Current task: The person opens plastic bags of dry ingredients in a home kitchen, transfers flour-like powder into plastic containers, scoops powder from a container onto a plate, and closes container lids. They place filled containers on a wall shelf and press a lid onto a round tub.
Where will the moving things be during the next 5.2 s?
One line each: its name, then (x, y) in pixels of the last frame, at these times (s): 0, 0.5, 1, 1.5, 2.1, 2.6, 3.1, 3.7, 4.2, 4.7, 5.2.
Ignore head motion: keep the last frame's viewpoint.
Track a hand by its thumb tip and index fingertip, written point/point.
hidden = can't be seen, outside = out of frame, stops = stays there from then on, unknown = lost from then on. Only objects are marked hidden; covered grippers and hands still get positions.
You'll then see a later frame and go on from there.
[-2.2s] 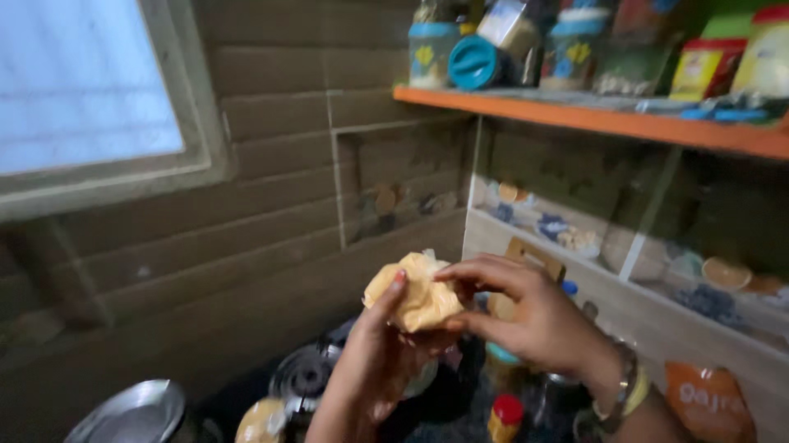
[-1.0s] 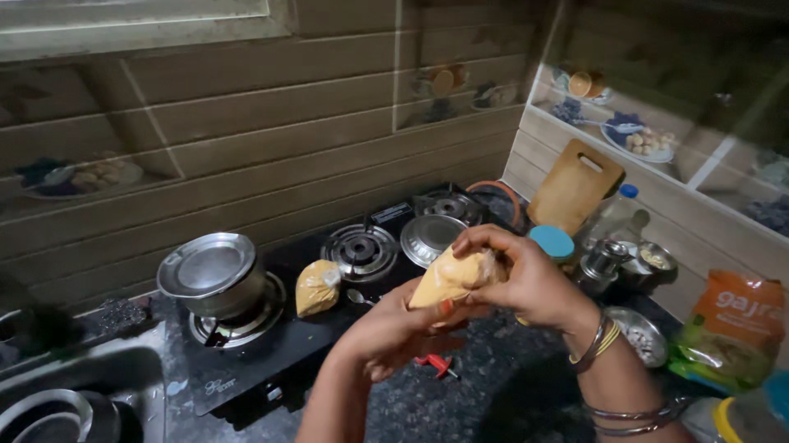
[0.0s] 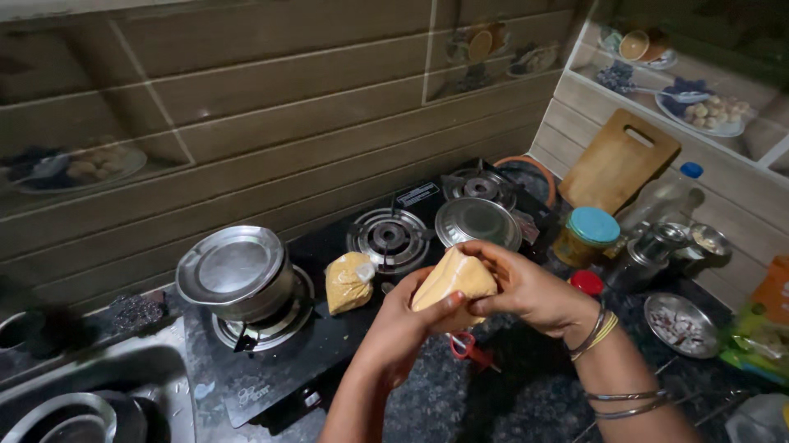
knotted plastic bag of yellow-orange powder: (454, 285) (487, 281) (510, 283) (500, 294) (444, 289) (385, 288) (387, 306) (375, 318) stops
left hand: (458, 295)/(451, 271) (488, 292)/(482, 267) (509, 297)/(500, 273) (504, 305)/(501, 296) (437, 293)/(435, 283) (336, 307)/(340, 310) (313, 315)/(320, 295) (341, 293)/(358, 292) (400, 195)/(444, 191) outside outside
right hand: (473, 310)/(456, 250) (499, 284)/(478, 246) (526, 264)/(496, 249) (514, 251)/(485, 262) (461, 246)/(438, 256) (383, 281)/(394, 276) (392, 301)/(407, 288) (410, 313)/(417, 298) (427, 259)/(410, 190) outside outside

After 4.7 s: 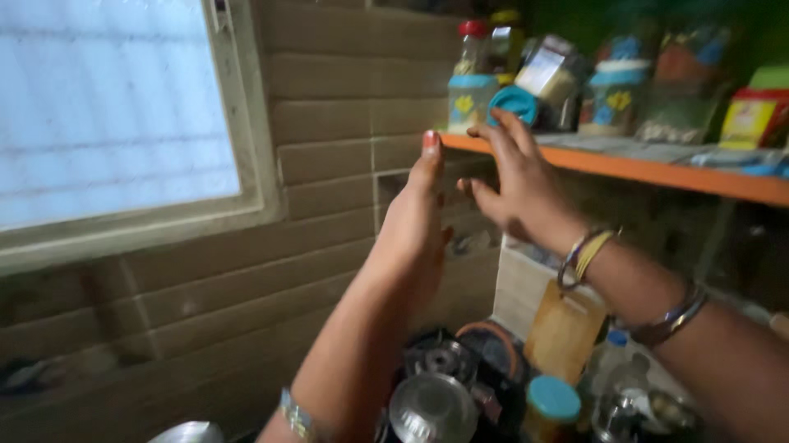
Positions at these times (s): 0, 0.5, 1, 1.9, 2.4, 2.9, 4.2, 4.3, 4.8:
clear flour container with hinged brown lid: (550, 71) (547, 62) (541, 64) (546, 15) (456, 211) outside outside outside outside
left hand: (428, 143)/(442, 156) (482, 81)/(475, 101) (496, 114)/(493, 129) (441, 132)/(445, 140) (430, 272)/(387, 215) outside outside outside outside
right hand: (465, 183)/(477, 126) (562, 75)/(588, 17) (553, 64)/(572, 51) outside (526, 188)/(537, 148) outside outside outside outside

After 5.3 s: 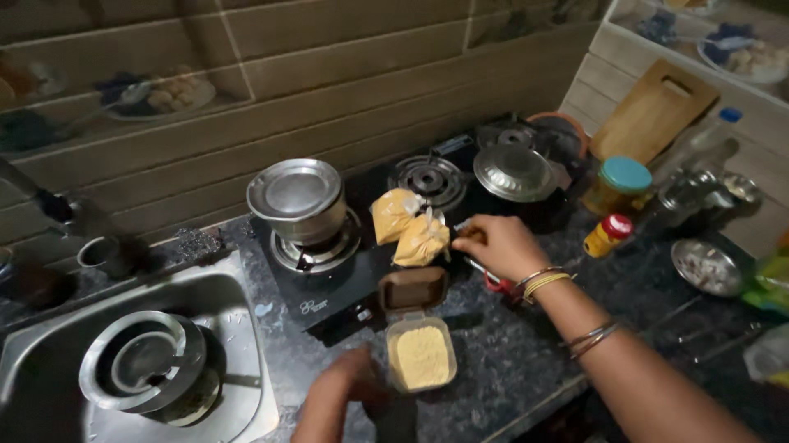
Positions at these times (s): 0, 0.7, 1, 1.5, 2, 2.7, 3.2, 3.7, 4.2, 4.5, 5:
small steel spoon: (448, 251) (460, 223) (465, 211) (420, 235) (371, 343) (452, 345) (438, 345) (449, 321) (449, 323) (450, 324) (455, 323)
left hand: (388, 394)/(371, 355) (370, 277)/(358, 292) (358, 283)/(300, 255) (315, 295)/(333, 283) (322, 360)/(347, 364) (349, 406)/(317, 338) (383, 378)/(341, 341) (347, 376)/(330, 352) (428, 354)/(408, 332) (429, 348)/(412, 334) (407, 334)/(405, 337)
right hand: (459, 246)/(467, 235) (443, 265)/(438, 264) (485, 221)/(482, 225) (460, 219)/(453, 219) (393, 323)/(395, 323) (472, 325)/(472, 321) (442, 337)/(441, 326) (465, 306)/(465, 294) (465, 307)/(464, 296) (466, 308)/(464, 302) (472, 307)/(471, 302)

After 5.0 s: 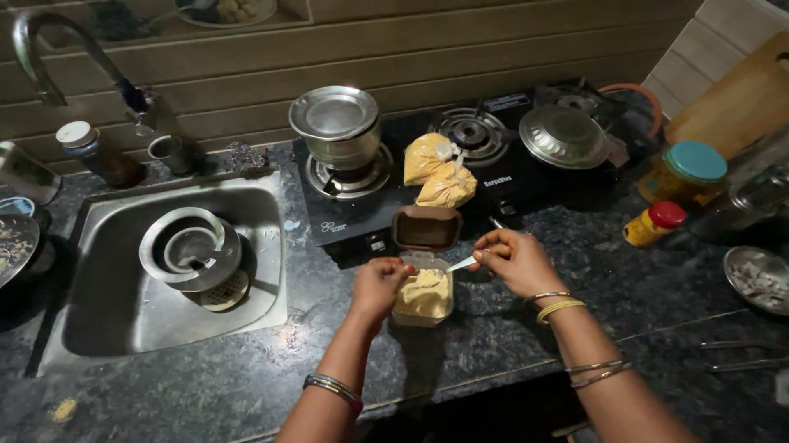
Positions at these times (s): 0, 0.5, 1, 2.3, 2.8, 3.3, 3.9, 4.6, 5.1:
small steel spoon: (457, 266) (458, 274) (452, 284) (427, 279) (431, 265) (439, 275) (445, 282) (442, 292) (507, 297)
left hand: (410, 270)/(408, 273) (409, 287)/(393, 263) (415, 317)/(406, 288) (338, 266)/(402, 276) (356, 257)/(408, 273) (388, 270)/(400, 277) (366, 266)/(399, 279) (364, 260)/(368, 266) (362, 271)/(403, 274)
right hand: (477, 255)/(478, 251) (478, 261)/(477, 256) (484, 280)/(478, 277) (457, 294)/(458, 289) (457, 279)/(458, 275) (459, 283)/(460, 281) (459, 286)/(462, 283) (471, 298)/(473, 292) (488, 326)/(486, 314)

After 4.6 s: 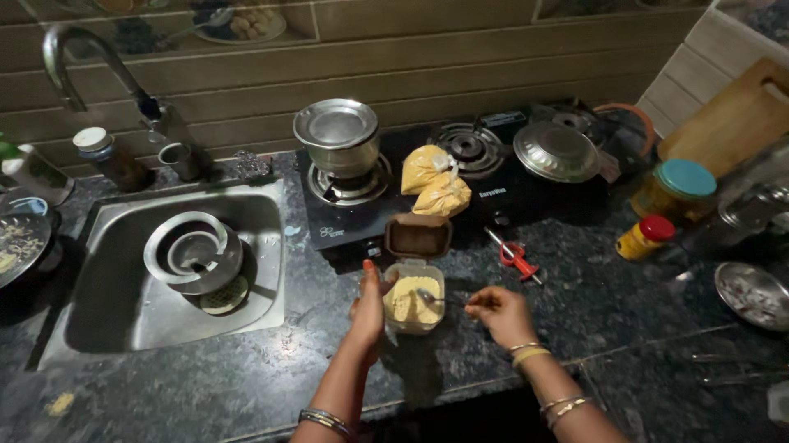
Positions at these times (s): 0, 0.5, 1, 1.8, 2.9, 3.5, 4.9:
small steel spoon: (443, 300) (504, 304) outside hidden hidden outside (356, 330)
round deep steel plate: hidden hidden hidden hidden hidden outside (301, 349)
left hand: (367, 264)/(371, 272) (364, 273)/(403, 278) outside unknown
right hand: (471, 308)/(473, 302) (485, 333)/(484, 321) outside outside unknown

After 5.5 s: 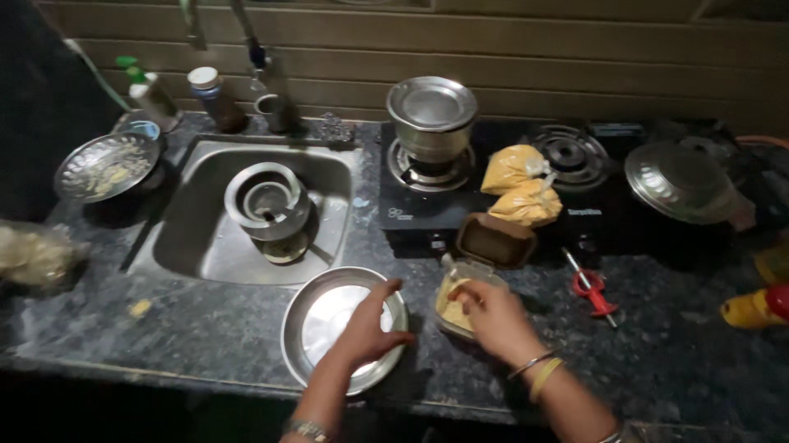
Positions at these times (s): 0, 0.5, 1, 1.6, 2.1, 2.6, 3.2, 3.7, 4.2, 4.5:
clear flour container with hinged brown lid: (469, 299) (476, 313) (477, 314) (378, 308) (312, 316) (323, 317) (331, 310) (329, 316) (326, 318) (335, 320)
small steel spoon: (452, 273) (532, 284) (527, 278) (418, 253) (332, 297) (337, 311) (342, 331) (347, 314) (325, 316) (346, 309)
left hand: (407, 337)/(397, 283) (467, 355)/(446, 258) (473, 359)/(460, 257) (377, 354)/(330, 257) (297, 355)/(262, 261) (307, 360)/(280, 264) (303, 356)/(284, 263) (305, 362)/(283, 266) (300, 361)/(286, 268) (301, 363)/(292, 270)
right hand: (460, 298)/(453, 296) (530, 299)/(515, 296) (526, 293)/(509, 294) (418, 269)/(406, 271) (353, 295)/(353, 295) (345, 308)/(350, 307) (344, 328)/(347, 325) (367, 308)/(372, 304) (325, 316)/(332, 309) (352, 308)/(361, 302)

